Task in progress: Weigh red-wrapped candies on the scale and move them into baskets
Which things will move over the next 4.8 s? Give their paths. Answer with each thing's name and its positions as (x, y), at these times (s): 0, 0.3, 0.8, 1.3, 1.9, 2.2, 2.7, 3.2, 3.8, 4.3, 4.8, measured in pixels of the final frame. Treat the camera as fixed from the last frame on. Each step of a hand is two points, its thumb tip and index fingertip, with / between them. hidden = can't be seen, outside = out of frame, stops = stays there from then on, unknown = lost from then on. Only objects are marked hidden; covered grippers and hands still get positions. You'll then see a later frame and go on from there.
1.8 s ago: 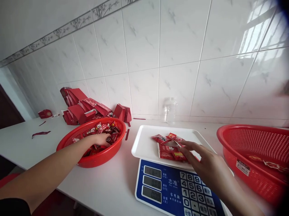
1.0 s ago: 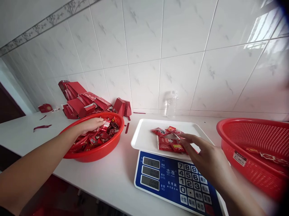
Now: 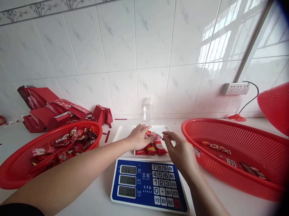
red candy with white lettering: (149, 134) (146, 136) (140, 138) stops
left hand: (157, 137)/(152, 127) (168, 152)/(163, 142) (148, 143)/(145, 128) (150, 144)/(147, 131) (160, 146)/(157, 136) (158, 143)/(155, 139) (115, 129)/(116, 125) (80, 160)/(83, 157) (88, 152)/(87, 151) (91, 152)/(89, 152) (82, 142)/(77, 137)
right hand: (164, 135)/(161, 134) (164, 135)/(161, 135) (159, 139)/(156, 136) (155, 142)/(154, 145) (159, 140)/(155, 138) (159, 138)/(156, 137) (159, 138)/(155, 138) (154, 141)/(153, 141) (154, 141)/(154, 140) (157, 141)/(157, 140) (157, 140)/(156, 139)

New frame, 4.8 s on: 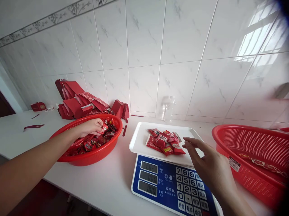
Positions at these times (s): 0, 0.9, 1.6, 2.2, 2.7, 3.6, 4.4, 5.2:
large square red snack packet: (152, 143) (152, 143) (152, 143) (152, 143) (152, 143) (151, 143) (152, 134) (148, 136)
small red and white candy: (103, 128) (162, 133) (176, 145) (176, 145) hidden hidden hidden hidden
left hand: (106, 132)/(102, 127) (169, 136)/(169, 128) (152, 131)/(152, 124) (123, 139)/(128, 137) (122, 138)/(128, 137) (126, 139)/(130, 141) (126, 139)/(130, 142) (133, 142)/(137, 140)
right hand: (186, 142)/(183, 141) (193, 140)/(187, 138) (193, 140)/(186, 139) (177, 136)/(174, 131) (147, 142)/(148, 129) (146, 146)/(148, 147) (154, 122)/(153, 128) (139, 128)/(137, 132)

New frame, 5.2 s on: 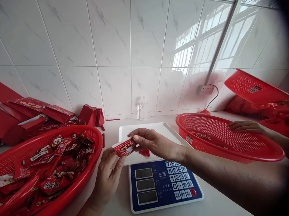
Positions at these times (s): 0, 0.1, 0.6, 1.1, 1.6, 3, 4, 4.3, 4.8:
red-wrapped candy: hidden hidden hidden hidden (150, 130) (150, 130) (142, 131) (152, 129) (196, 128)
left hand: (124, 155)/(128, 151) (124, 156)/(129, 152) (117, 153)/(114, 143) (117, 153)/(116, 144) (118, 153)/(116, 145) (118, 152)/(116, 146) (115, 152)/(115, 147) (116, 152)/(116, 147) (117, 152)/(117, 147)
right hand: (131, 136)/(129, 142) (131, 137)/(129, 143) (132, 141)/(128, 129) (152, 148)/(142, 139) (193, 148)/(184, 134) (168, 124)/(164, 121) (138, 131)/(138, 130) (147, 132)/(149, 130) (191, 128)/(196, 130)

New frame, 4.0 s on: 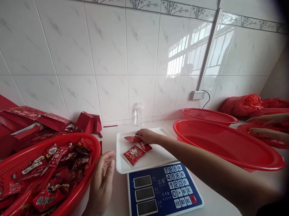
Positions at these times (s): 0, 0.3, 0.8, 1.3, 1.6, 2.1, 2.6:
large square red snack packet: (134, 155) (134, 155) (134, 155) (134, 155) (126, 153) (154, 131) (194, 133)
red-wrapped candy: (139, 137) (149, 135) (191, 133) hidden hidden hidden hidden
right hand: (135, 138)/(135, 136) (145, 138)/(147, 136) (187, 133)/(191, 135) (131, 148)/(130, 136) (122, 158)/(120, 147) (148, 132)/(153, 132) (190, 129)/(193, 131)

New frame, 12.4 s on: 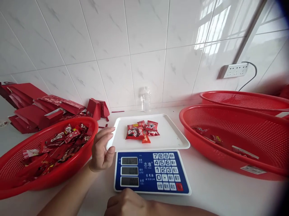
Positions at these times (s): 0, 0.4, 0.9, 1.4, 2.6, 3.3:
left hand: (112, 147)/(111, 135) (112, 143)/(111, 132) (106, 136)/(109, 129) stops
right hand: outside outside (126, 143)/(122, 137) (141, 134)/(141, 134) (135, 138)/(133, 144) (137, 138)/(129, 136)

